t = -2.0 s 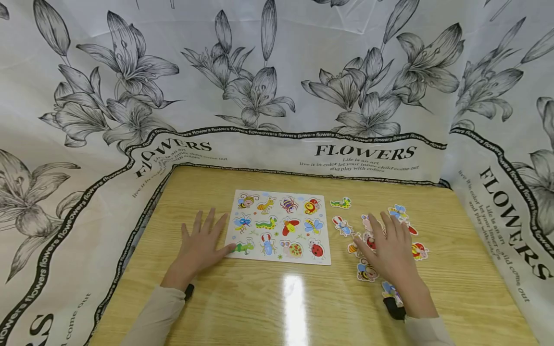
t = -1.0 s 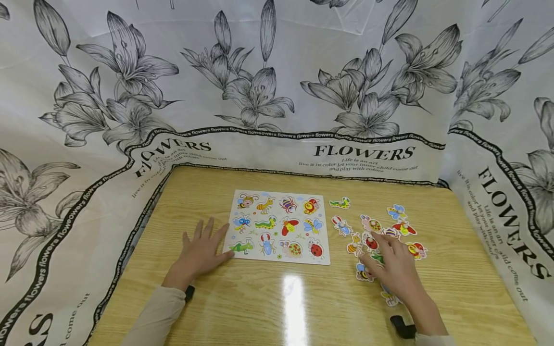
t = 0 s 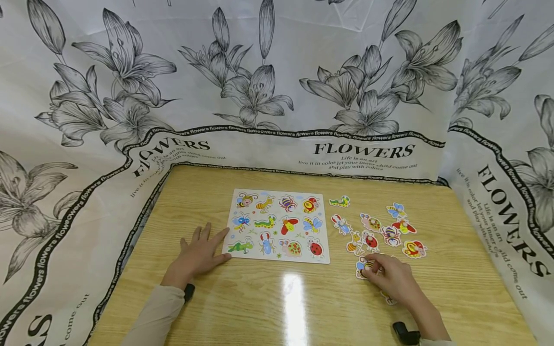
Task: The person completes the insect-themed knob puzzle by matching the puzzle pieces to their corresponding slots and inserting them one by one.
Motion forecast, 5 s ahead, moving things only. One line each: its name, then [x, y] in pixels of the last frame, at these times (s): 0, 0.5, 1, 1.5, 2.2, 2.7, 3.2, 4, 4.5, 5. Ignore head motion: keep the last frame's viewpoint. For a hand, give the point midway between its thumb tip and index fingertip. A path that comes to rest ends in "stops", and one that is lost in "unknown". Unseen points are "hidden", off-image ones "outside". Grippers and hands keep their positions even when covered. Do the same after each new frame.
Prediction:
bee puzzle piece: [364, 269] [364, 269] [363, 269] [362, 268] [353, 259] [331, 242] [303, 225] [259, 202] [243, 199] [241, 200]
right hand: [369, 263] [371, 266] [371, 266] [371, 266] [361, 256] [340, 241] [312, 224] [270, 200] [253, 196] [251, 198]

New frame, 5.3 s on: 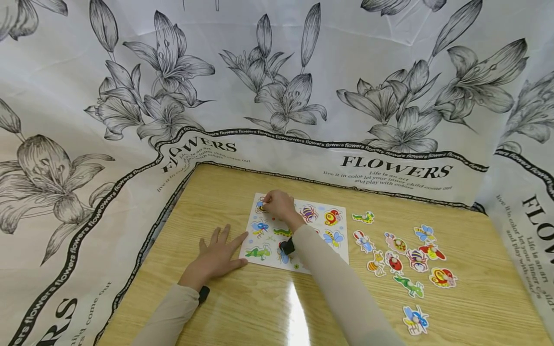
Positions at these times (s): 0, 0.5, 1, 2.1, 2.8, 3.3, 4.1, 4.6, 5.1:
right hand: [272, 204] [271, 204] [271, 204] [304, 200] [351, 216] [382, 227] [395, 247] [387, 258] [384, 261]

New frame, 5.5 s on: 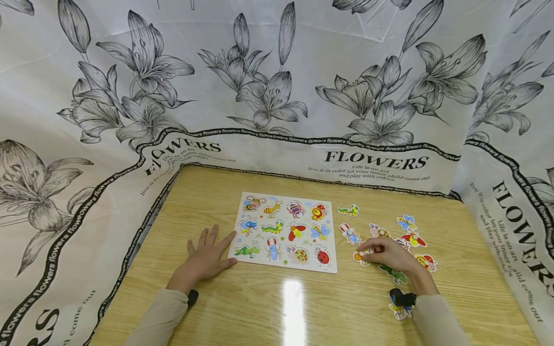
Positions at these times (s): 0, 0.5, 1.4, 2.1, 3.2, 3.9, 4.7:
orange ant puzzle piece: [362, 256] [360, 255] [358, 250] [342, 234] [293, 209] [273, 208] [271, 209]
right hand: [369, 253] [368, 253] [364, 249] [347, 233] [301, 208] [281, 206] [278, 208]

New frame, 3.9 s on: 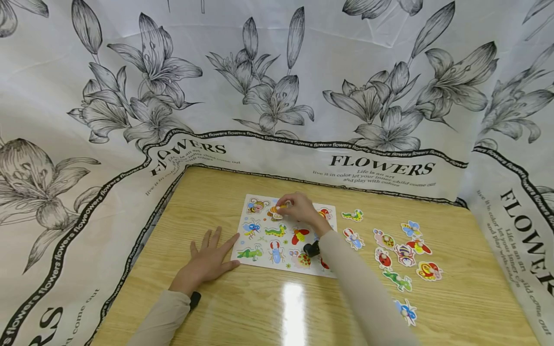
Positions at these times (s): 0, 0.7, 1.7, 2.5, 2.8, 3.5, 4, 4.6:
right hand: [285, 209] [281, 211] [282, 209] [301, 206] [313, 210] [346, 217] [378, 224] [406, 234]

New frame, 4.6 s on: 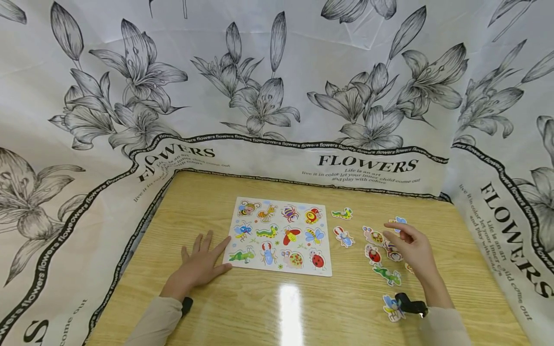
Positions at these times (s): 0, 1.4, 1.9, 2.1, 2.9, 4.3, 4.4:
purple striped spider puzzle piece: [392, 251] [392, 251] [393, 249] [393, 249] [394, 249] [342, 219] [335, 216]
right hand: [392, 229] [404, 242] [401, 245] [400, 247] [400, 246] [350, 218] [343, 216]

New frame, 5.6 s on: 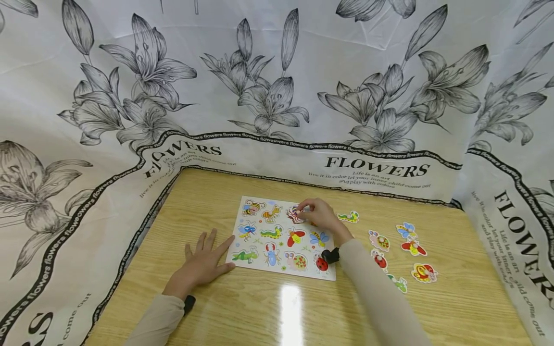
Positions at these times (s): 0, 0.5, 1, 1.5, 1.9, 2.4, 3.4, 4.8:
right hand: [305, 212] [303, 214] [302, 214] [307, 211] [320, 208] [344, 213] [410, 240] [432, 269]

